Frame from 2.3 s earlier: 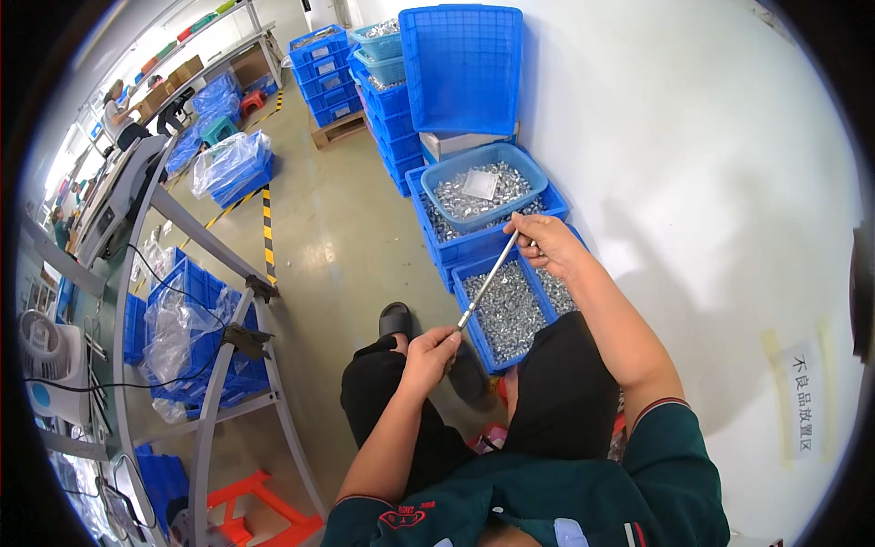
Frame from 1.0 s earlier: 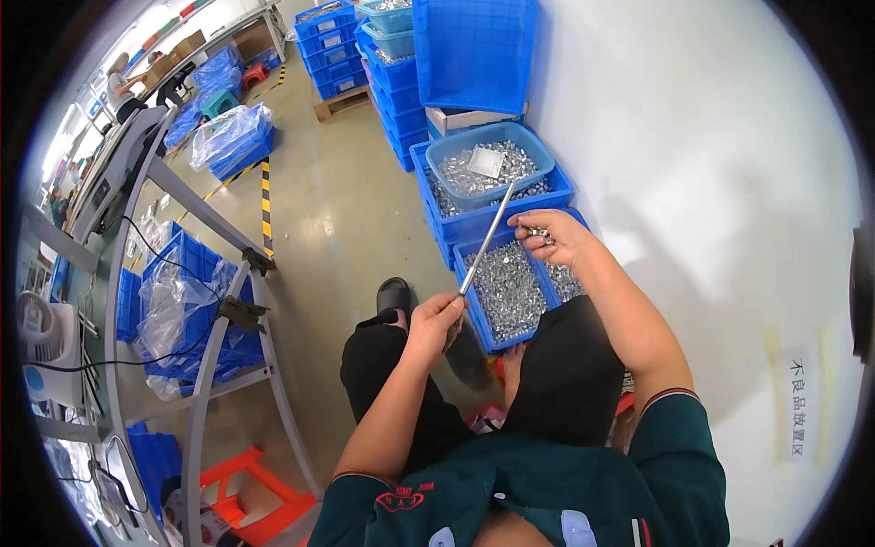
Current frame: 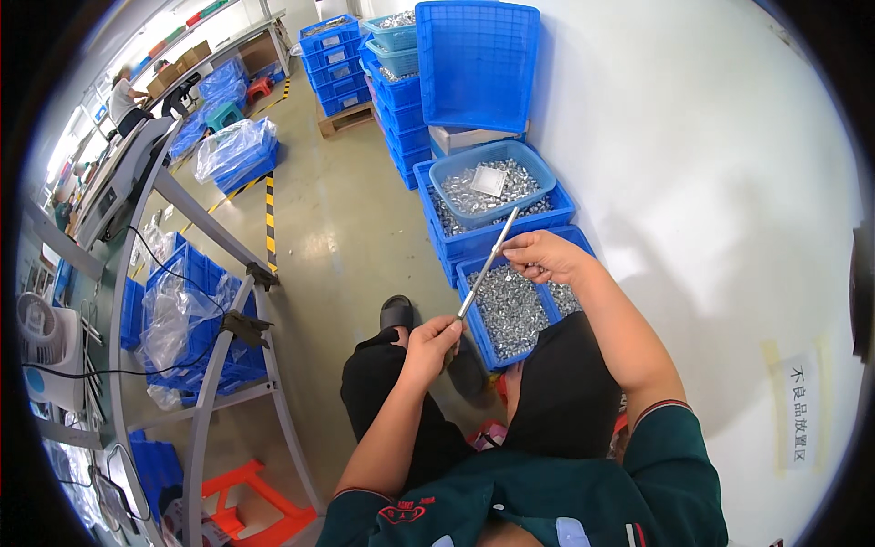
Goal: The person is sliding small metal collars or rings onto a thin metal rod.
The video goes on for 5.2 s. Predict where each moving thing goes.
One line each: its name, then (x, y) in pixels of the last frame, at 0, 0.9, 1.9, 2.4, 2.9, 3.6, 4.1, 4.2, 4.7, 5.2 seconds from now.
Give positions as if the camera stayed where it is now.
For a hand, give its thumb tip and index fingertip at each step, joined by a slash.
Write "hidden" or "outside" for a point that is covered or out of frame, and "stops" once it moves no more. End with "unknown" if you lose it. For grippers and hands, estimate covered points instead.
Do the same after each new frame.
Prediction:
handful of small metal collars: (536, 267) (552, 243) (558, 244) (522, 293) (538, 256) (549, 240) (536, 264) (526, 270) (547, 239) (548, 240)
right hand: (510, 248)/(502, 253) (534, 214)/(531, 232) (538, 214)/(533, 224) (490, 280)/(492, 288) (524, 238)/(518, 253) (541, 208)/(532, 218) (507, 245)/(503, 249) (503, 253)/(498, 260) (536, 214)/(530, 226) (537, 213)/(528, 218)

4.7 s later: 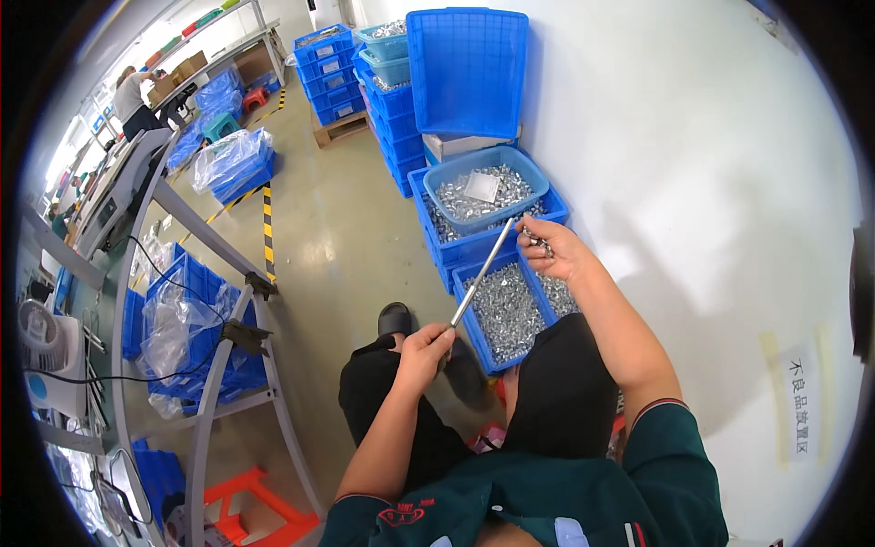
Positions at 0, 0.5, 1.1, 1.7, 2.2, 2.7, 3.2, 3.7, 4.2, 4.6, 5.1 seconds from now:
handful of small metal collars: (539, 242) (540, 242) (547, 245) (536, 254) (539, 243) (545, 249) (536, 245) (549, 248) (546, 243) (519, 285) (538, 249)
right hand: (527, 218)/(522, 230) (528, 216)/(520, 222) (530, 214)/(522, 220) (510, 232)/(512, 237) (529, 226)/(517, 233) (526, 222)/(526, 230) (516, 220)/(523, 224) (525, 223)/(531, 228) (528, 220)/(527, 224) (495, 270)/(488, 272) (523, 231)/(516, 231)

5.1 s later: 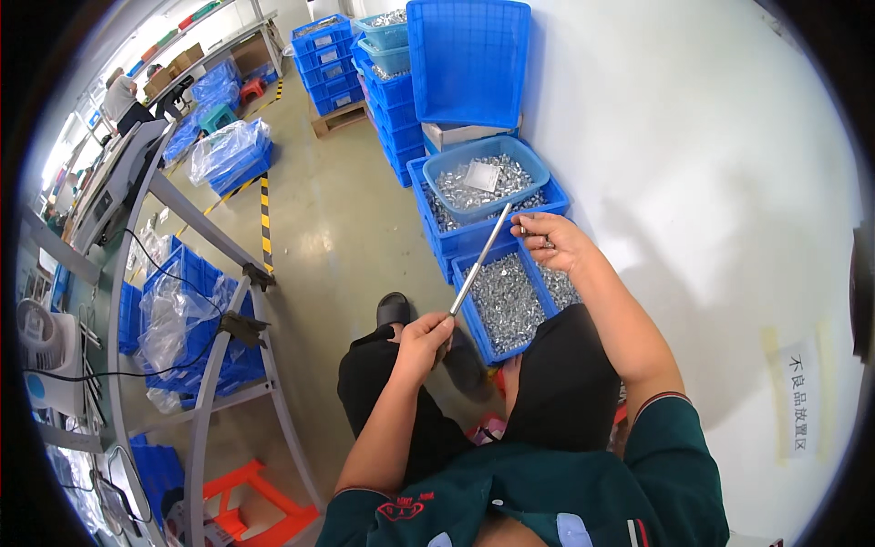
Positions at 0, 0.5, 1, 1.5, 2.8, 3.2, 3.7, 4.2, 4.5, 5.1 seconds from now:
handful of small metal collars: (540, 239) (546, 233) (546, 235) (546, 235) (549, 234) (530, 240) (535, 258) (543, 239) (544, 231) (530, 235)
right hand: (525, 221)/(518, 221) (528, 206)/(520, 208) (528, 209)/(523, 218) (527, 207)/(520, 217) (533, 204)/(527, 215) (510, 218)/(503, 230) (517, 245)/(518, 257) (527, 225)/(522, 224) (533, 206)/(529, 212) (516, 209)/(509, 224)

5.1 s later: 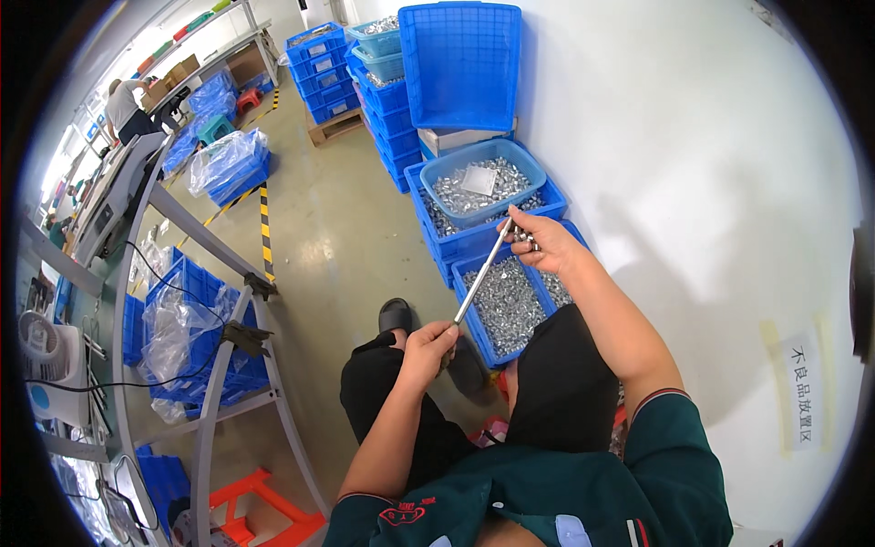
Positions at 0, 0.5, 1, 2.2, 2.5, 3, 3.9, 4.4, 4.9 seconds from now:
handful of small metal collars: (526, 238) (530, 235) (543, 230) (520, 253) (527, 246) (544, 233) (519, 250) (540, 232) (543, 234)
right hand: (512, 213)/(505, 227) (524, 218)/(515, 225) (533, 200)/(527, 217) (502, 230)/(496, 239) (516, 232)/(508, 240) (528, 209)/(525, 216) (505, 235)/(498, 242) (530, 205)/(522, 214) (526, 211)/(524, 222)

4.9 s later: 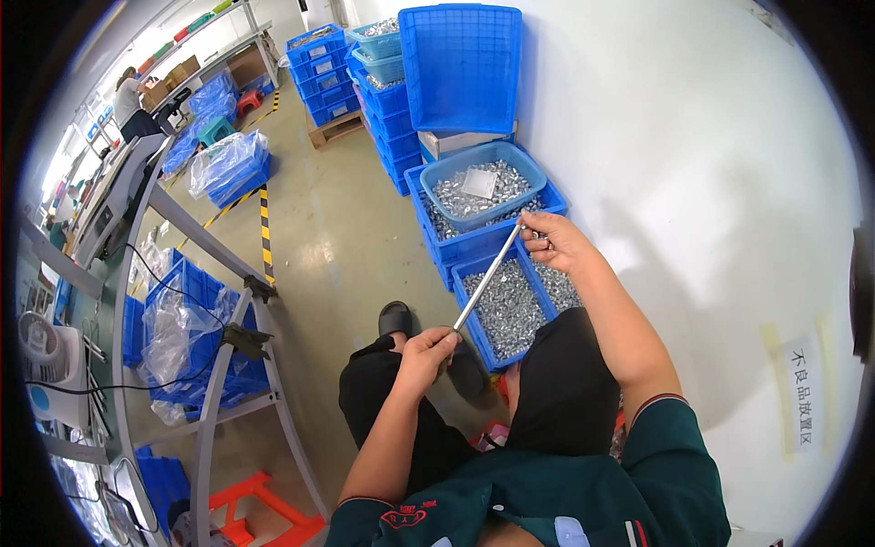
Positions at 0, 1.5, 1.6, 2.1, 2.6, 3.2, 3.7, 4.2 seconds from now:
handful of small metal collars: (543, 238) (535, 255) (532, 252) (540, 241) (532, 245) (523, 265) (531, 244) (536, 244)
right hand: (525, 215)/(524, 226) (520, 241)/(515, 248) (520, 237)/(515, 243) (526, 212)/(521, 225) (514, 219)/(510, 228) (492, 245)/(500, 251) (520, 228)/(514, 234) (519, 225)/(521, 228)

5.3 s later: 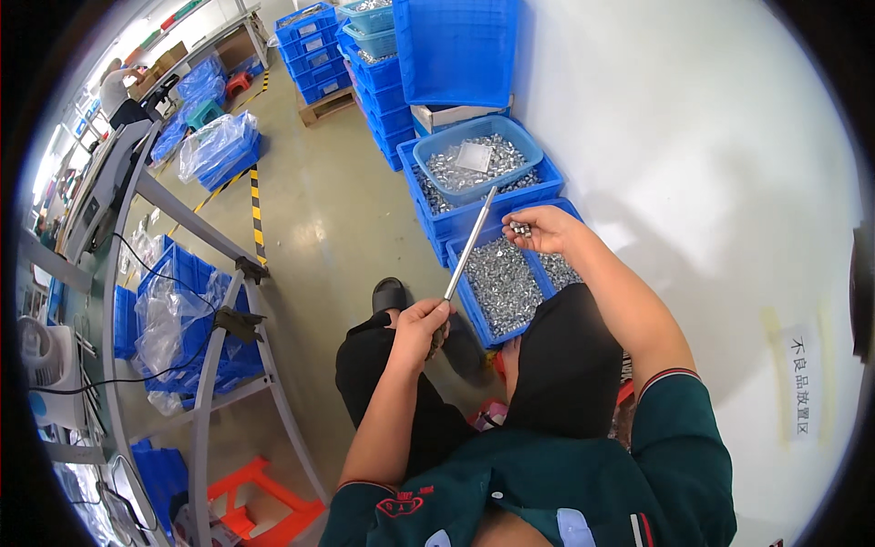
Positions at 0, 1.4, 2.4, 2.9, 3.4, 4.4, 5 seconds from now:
thin metal rod: (469, 246) (485, 258) (486, 254) (483, 256) (475, 249) (486, 257) (497, 243)
handful of small metal collars: (521, 228) (534, 219) (537, 208) (534, 218) (523, 231) (534, 215) hidden
left hand: (447, 303)/(454, 310) (454, 311)/(456, 314) (452, 311)/(458, 318) (453, 313)/(458, 318) (450, 306)/(456, 312) (453, 313)/(459, 319) (472, 294)/(477, 303)
right hand: (515, 217)/(512, 223) (514, 194)/(517, 205) (528, 185)/(524, 199) (516, 194)/(515, 202) (503, 209)/(499, 213) (518, 195)/(520, 206) (526, 233)/(520, 239)

